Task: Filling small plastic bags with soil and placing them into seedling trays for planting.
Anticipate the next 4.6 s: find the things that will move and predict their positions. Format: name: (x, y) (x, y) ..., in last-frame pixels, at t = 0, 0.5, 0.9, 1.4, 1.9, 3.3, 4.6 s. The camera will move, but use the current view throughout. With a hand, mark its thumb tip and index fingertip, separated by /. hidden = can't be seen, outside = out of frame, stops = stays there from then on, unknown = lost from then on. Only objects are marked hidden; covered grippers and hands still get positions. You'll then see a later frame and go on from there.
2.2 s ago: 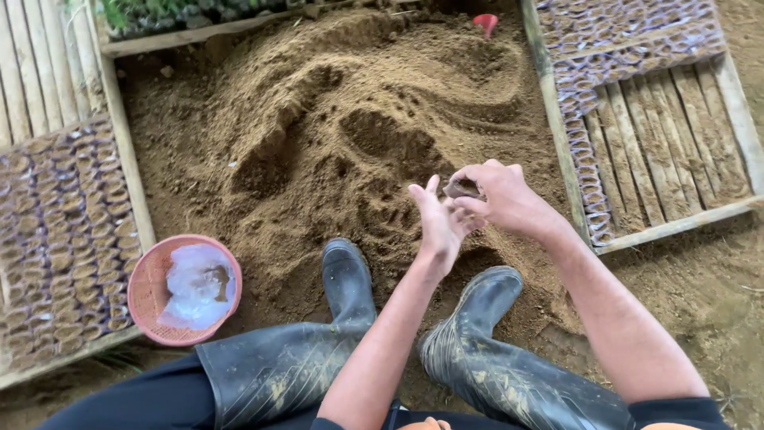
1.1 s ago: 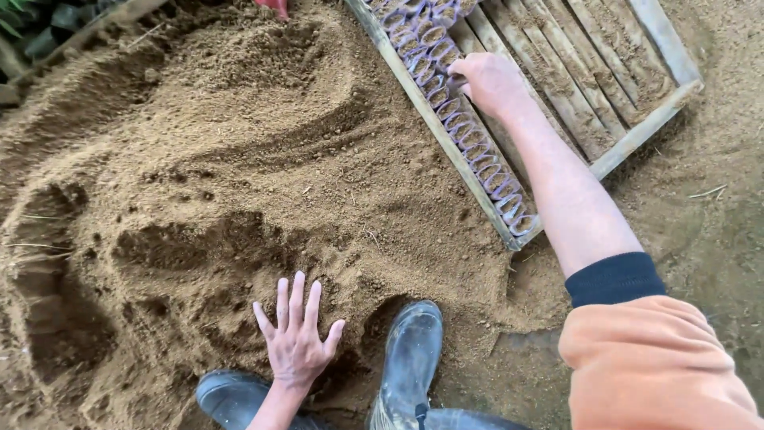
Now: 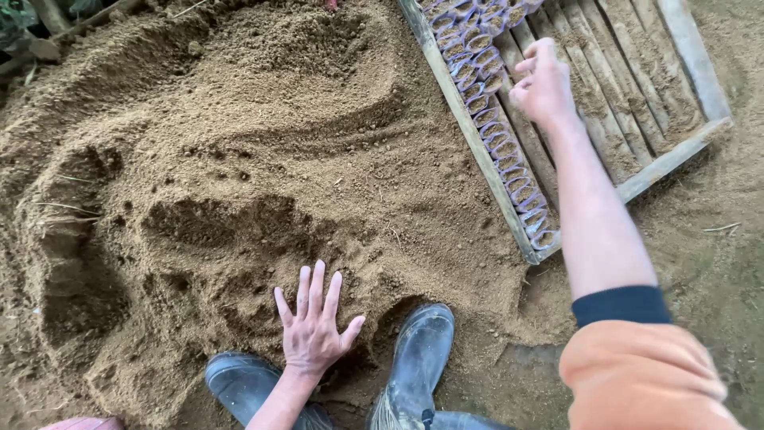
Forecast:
left hand: (366, 318)/(338, 272) (336, 315)/(313, 280) (252, 347)/(241, 318) (178, 307)/(148, 286) (236, 272)/(233, 249) (244, 283)/(218, 260) outside/(6, 340)
right hand: (517, 89)/(521, 64) (323, 315)/(317, 271) (267, 339)/(297, 282) (202, 250)/(203, 203) (263, 244)/(242, 229) (284, 258)/(275, 249) (232, 251)/(269, 252)

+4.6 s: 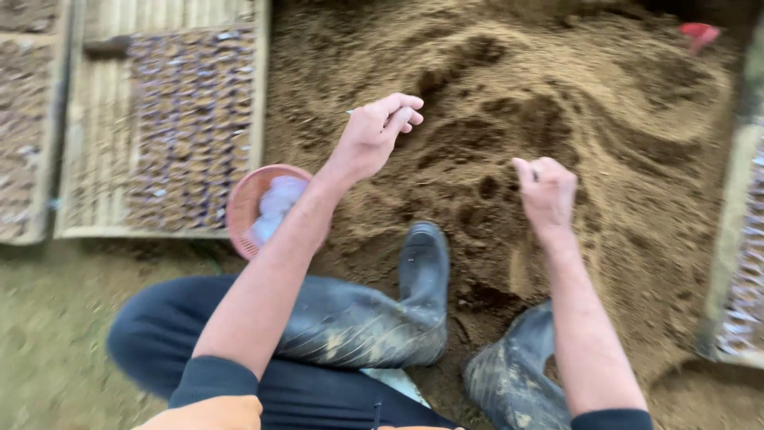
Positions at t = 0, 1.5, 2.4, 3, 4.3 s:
small clear plastic seedling bag: hidden (310, 164) (499, 178) (513, 183) (536, 191)
left hand: (408, 111)/(422, 107) (311, 168)/(319, 166) (502, 176)/(506, 179) (518, 180)/(525, 186) (524, 159)/(520, 164)
right hand: (512, 161)/(530, 181) (521, 190)/(522, 173) (554, 176)/(548, 171) (563, 176)/(555, 186) (555, 192)/(547, 196)

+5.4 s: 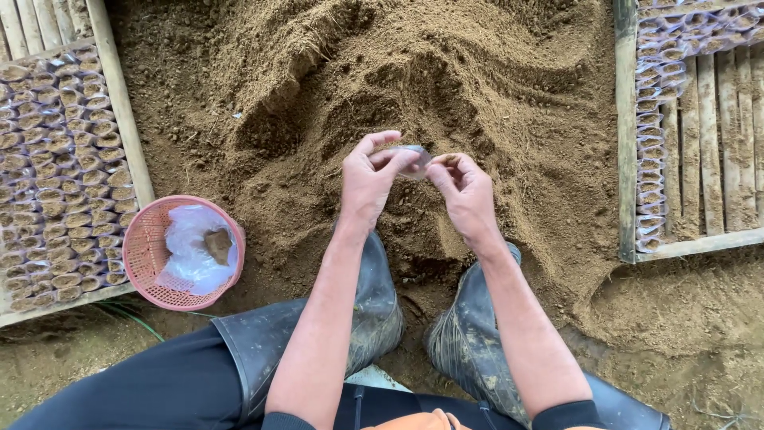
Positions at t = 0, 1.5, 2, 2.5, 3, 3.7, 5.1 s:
small clear plastic seedling bag: (414, 160) hidden hidden hidden hidden hidden (438, 155)
left hand: (416, 154)/(401, 132) (414, 129)/(426, 129) (416, 124)/(420, 131) (418, 124)/(422, 129) (414, 121)/(418, 127) (416, 126)/(421, 129) (440, 171)/(447, 163)
right hand: (430, 164)/(427, 168) (448, 143)/(446, 145) (445, 157)/(443, 149) (447, 140)/(454, 161) (446, 135)/(430, 153) (464, 140)/(457, 134) (448, 161)/(440, 145)

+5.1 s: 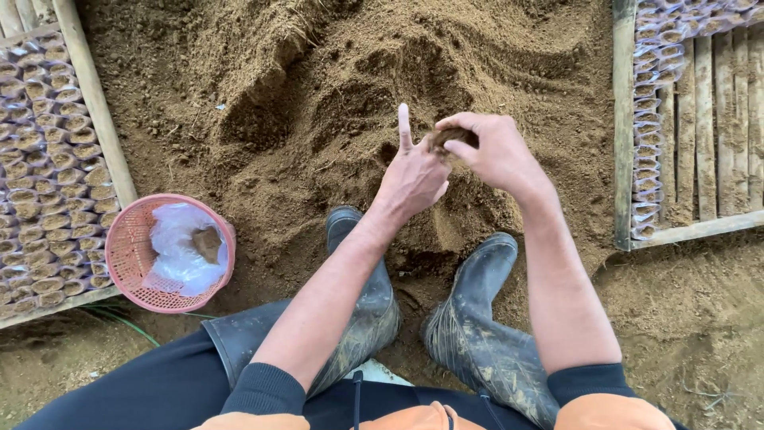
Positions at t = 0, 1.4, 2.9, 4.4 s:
left hand: (436, 163)/(444, 154) (437, 167)/(436, 159) (418, 161)/(418, 169) (430, 162)/(430, 169)
right hand: (445, 152)/(437, 135) (452, 168)/(425, 128) (455, 148)/(433, 114) (456, 170)/(446, 154)

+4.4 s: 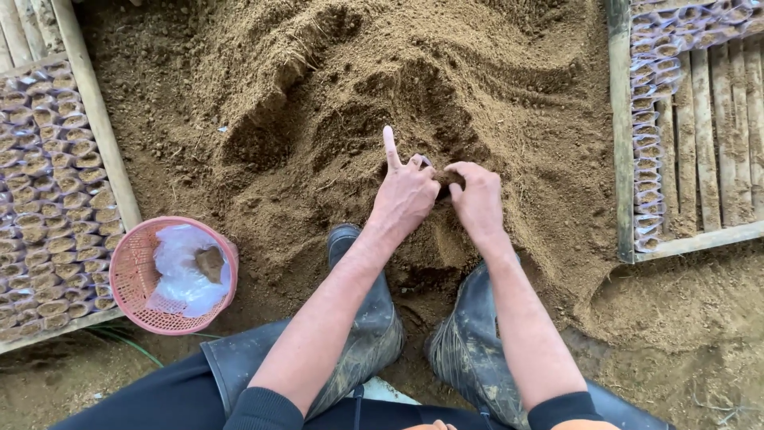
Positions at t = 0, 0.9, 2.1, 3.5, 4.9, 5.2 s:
small clear plastic seedling bag: (424, 165) (414, 158) (424, 166) (423, 165) (438, 158) (434, 163)
left hand: (428, 181)/(429, 187) (423, 176)/(415, 175) (421, 180)/(418, 189) (416, 186)/(423, 190) (417, 129)/(444, 163) (406, 140)/(442, 164)
right hand: (455, 186)/(445, 172) (446, 164)/(418, 145) (451, 175)/(428, 139) (446, 184)/(439, 172) (452, 181)/(439, 144) (474, 161)/(454, 139)

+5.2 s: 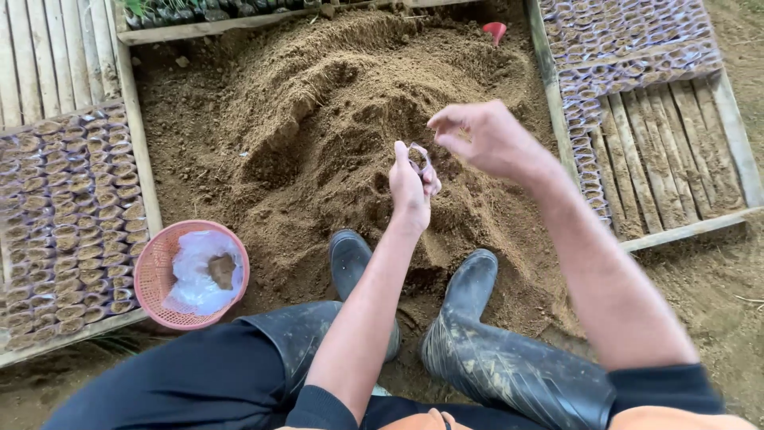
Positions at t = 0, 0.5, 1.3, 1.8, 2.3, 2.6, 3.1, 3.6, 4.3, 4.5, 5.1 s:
small clear plastic seedling bag: (418, 159) (422, 175) (434, 175) (431, 128) (422, 127) (421, 127) (405, 143) (370, 168) (378, 169) (376, 171) (384, 173)
left hand: (396, 142)/(424, 159) (397, 162)/(426, 179) (406, 169)/(443, 169) (409, 118)/(432, 119) (396, 119)/(422, 120) (394, 122)/(421, 121) (375, 133)/(403, 135) (358, 153)/(377, 153) (364, 152)/(382, 156) (365, 156)/(383, 160) (372, 154)/(393, 161)
right hand: (446, 141)/(430, 127) (482, 165)/(467, 151) (458, 200)/(449, 180) (460, 134)/(447, 112) (433, 137)/(432, 133) (424, 124)/(430, 132) (414, 134)/(420, 147) (498, 169)/(493, 174) (418, 168)/(416, 168) (429, 165)/(421, 161) (413, 165)/(388, 159)

